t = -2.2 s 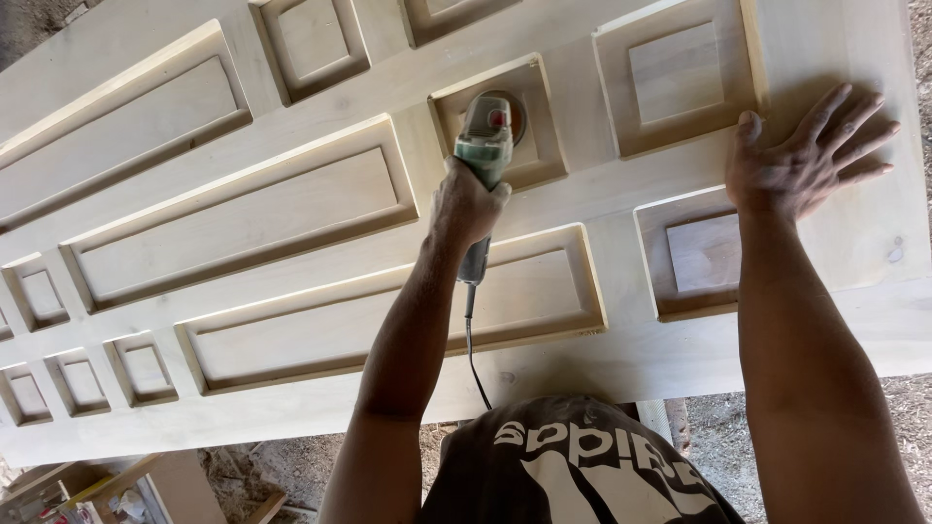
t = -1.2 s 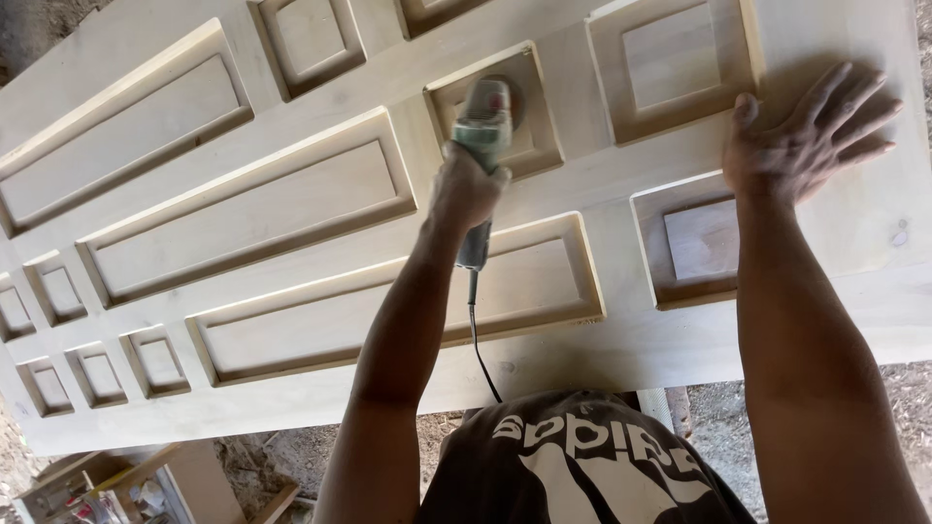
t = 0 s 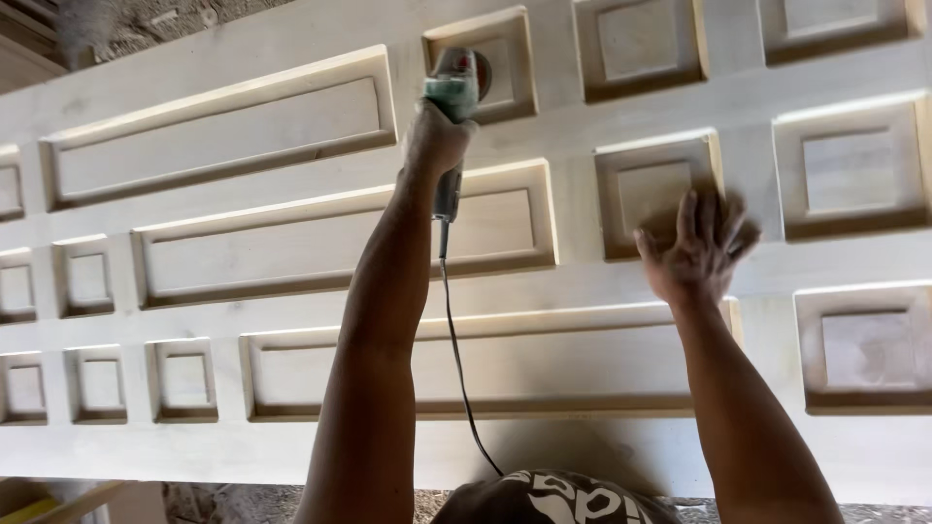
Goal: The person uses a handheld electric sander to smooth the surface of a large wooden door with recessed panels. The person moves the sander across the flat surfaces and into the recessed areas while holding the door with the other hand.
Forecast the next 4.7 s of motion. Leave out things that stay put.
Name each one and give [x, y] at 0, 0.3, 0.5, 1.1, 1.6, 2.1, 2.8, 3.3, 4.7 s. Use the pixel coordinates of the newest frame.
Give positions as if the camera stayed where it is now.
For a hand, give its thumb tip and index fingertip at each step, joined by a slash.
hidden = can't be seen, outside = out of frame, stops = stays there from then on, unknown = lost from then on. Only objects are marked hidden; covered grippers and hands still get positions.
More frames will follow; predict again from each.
green corded electric sander: [451, 116] [454, 131] [447, 129] [485, 125] [475, 94] [459, 94] [446, 108] [457, 131] [577, 400]
left hand: [472, 131]/[435, 111] [470, 143]/[437, 127] [467, 141]/[432, 125] [500, 141]/[466, 117] [497, 105]/[466, 83] [483, 110]/[444, 93] [464, 121]/[433, 103] [473, 145]/[439, 126] [595, 425]/[562, 384]

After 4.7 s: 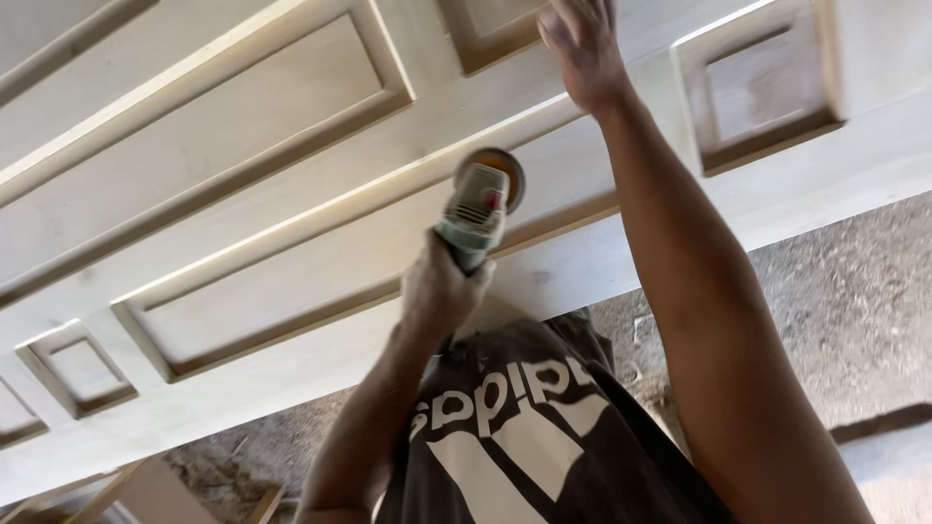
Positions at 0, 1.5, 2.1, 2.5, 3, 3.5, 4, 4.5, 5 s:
green corded electric sander: [466, 242] [189, 360] [439, 274] [587, 218] [497, 275] [271, 359] [190, 366] [368, 295] [570, 216]
left hand: [489, 260]/[448, 231] [206, 356]/[182, 368] [462, 283]/[419, 276] [614, 235]/[562, 216] [522, 285]/[477, 278] [296, 358]/[265, 367] [216, 364]/[184, 374] [392, 306]/[351, 295] [582, 248]/[549, 213]

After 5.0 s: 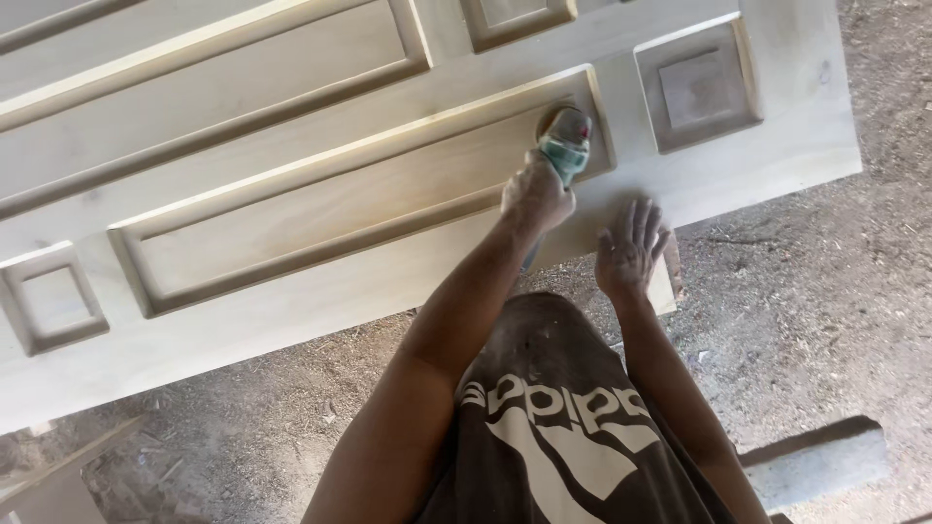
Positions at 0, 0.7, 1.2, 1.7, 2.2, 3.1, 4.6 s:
green corded electric sander: [558, 169] [177, 302] [277, 116] [340, 68] [68, 172] [227, 103] [45, 195]
left hand: [566, 196]/[540, 169] [208, 290]/[179, 271] [293, 125]/[265, 107] [346, 85]/[316, 66] [87, 168]/[43, 170] [241, 116]/[208, 101] [68, 193]/[25, 193]
right hand: [606, 232]/[637, 205] [421, 149]/[466, 113] [413, 147]/[456, 114] [411, 146]/[456, 108] [390, 131]/[438, 106] [420, 143]/[460, 109] [412, 139]/[450, 107]

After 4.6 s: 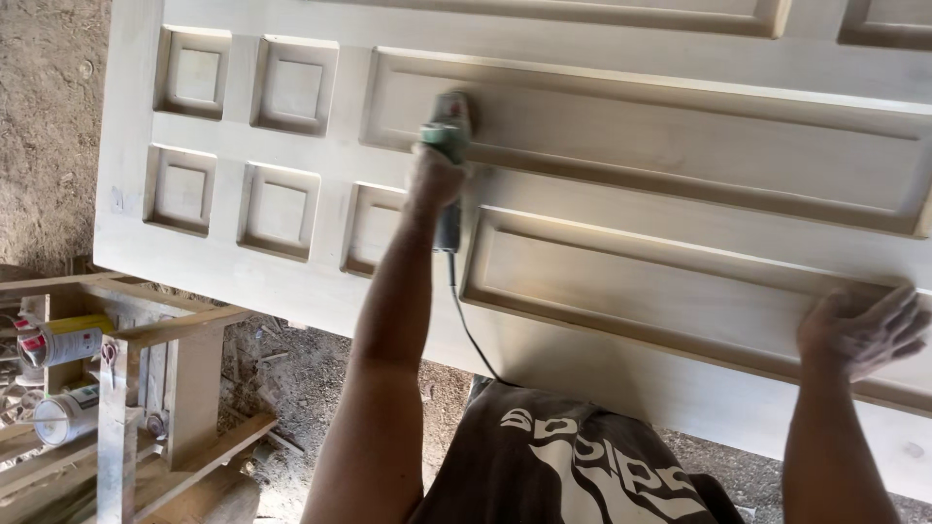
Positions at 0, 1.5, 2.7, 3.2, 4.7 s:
green corded electric sander: [444, 154] [711, 182] outside outside [697, 10]
left hand: [466, 163]/[427, 143] [727, 204]/[695, 171] outside outside [697, 42]/[680, 3]
right hand: [843, 289]/[920, 285] [827, 276]/[897, 268] [636, 136]/[723, 114] stops

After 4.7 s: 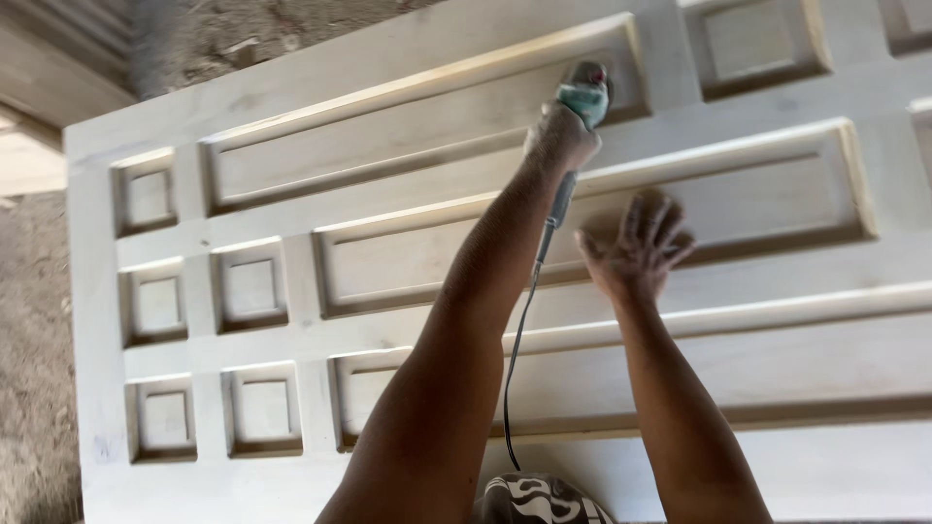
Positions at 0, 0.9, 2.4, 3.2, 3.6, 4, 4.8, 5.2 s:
green corded electric sander: [578, 124] [231, 201] [578, 106] [241, 185] [218, 187] [274, 226] [36, 428] [101, 223]
left hand: [590, 147]/[562, 121] [250, 198]/[232, 196] [585, 131]/[556, 95] [259, 192]/[231, 189] [233, 192]/[209, 192] [280, 239]/[286, 230] [58, 425]/[27, 408] [113, 230]/[98, 222]
right hand: [578, 235]/[645, 194] [564, 260]/[602, 238] [564, 260]/[606, 229] [580, 266]/[612, 242] [571, 262]/[603, 237] unknown

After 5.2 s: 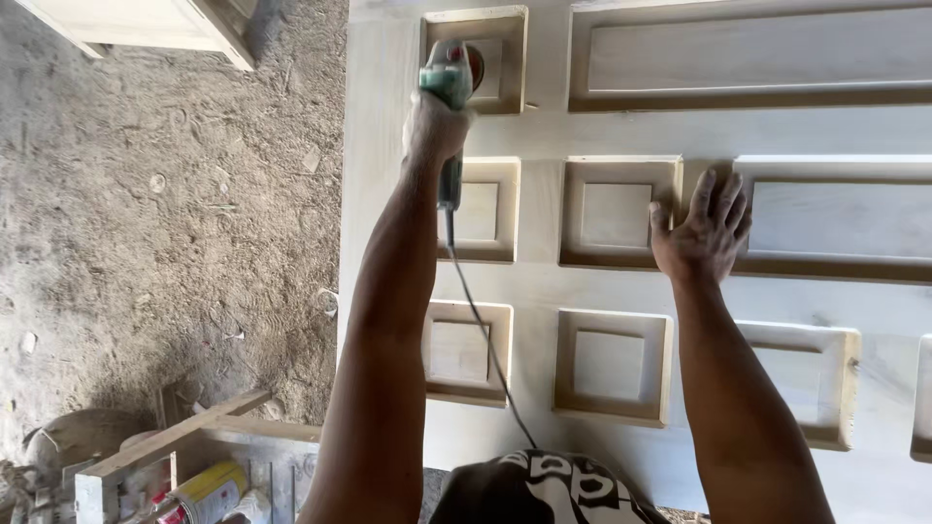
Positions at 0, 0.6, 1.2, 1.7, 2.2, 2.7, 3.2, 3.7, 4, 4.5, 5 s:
green corded electric sander: [447, 108] [464, 106] [454, 119] [459, 120] [461, 109] [436, 255] [445, 143] [448, 123] [461, 112] [441, 273] [448, 277]
left hand: [469, 121]/[433, 105] [486, 111]/[444, 98] [474, 131]/[436, 110] [475, 135]/[438, 109] [478, 123]/[443, 97] [457, 261]/[423, 239] [469, 158]/[431, 137] [470, 135]/[428, 121] [480, 130]/[436, 110] [460, 286]/[423, 268] [465, 284]/[428, 263]

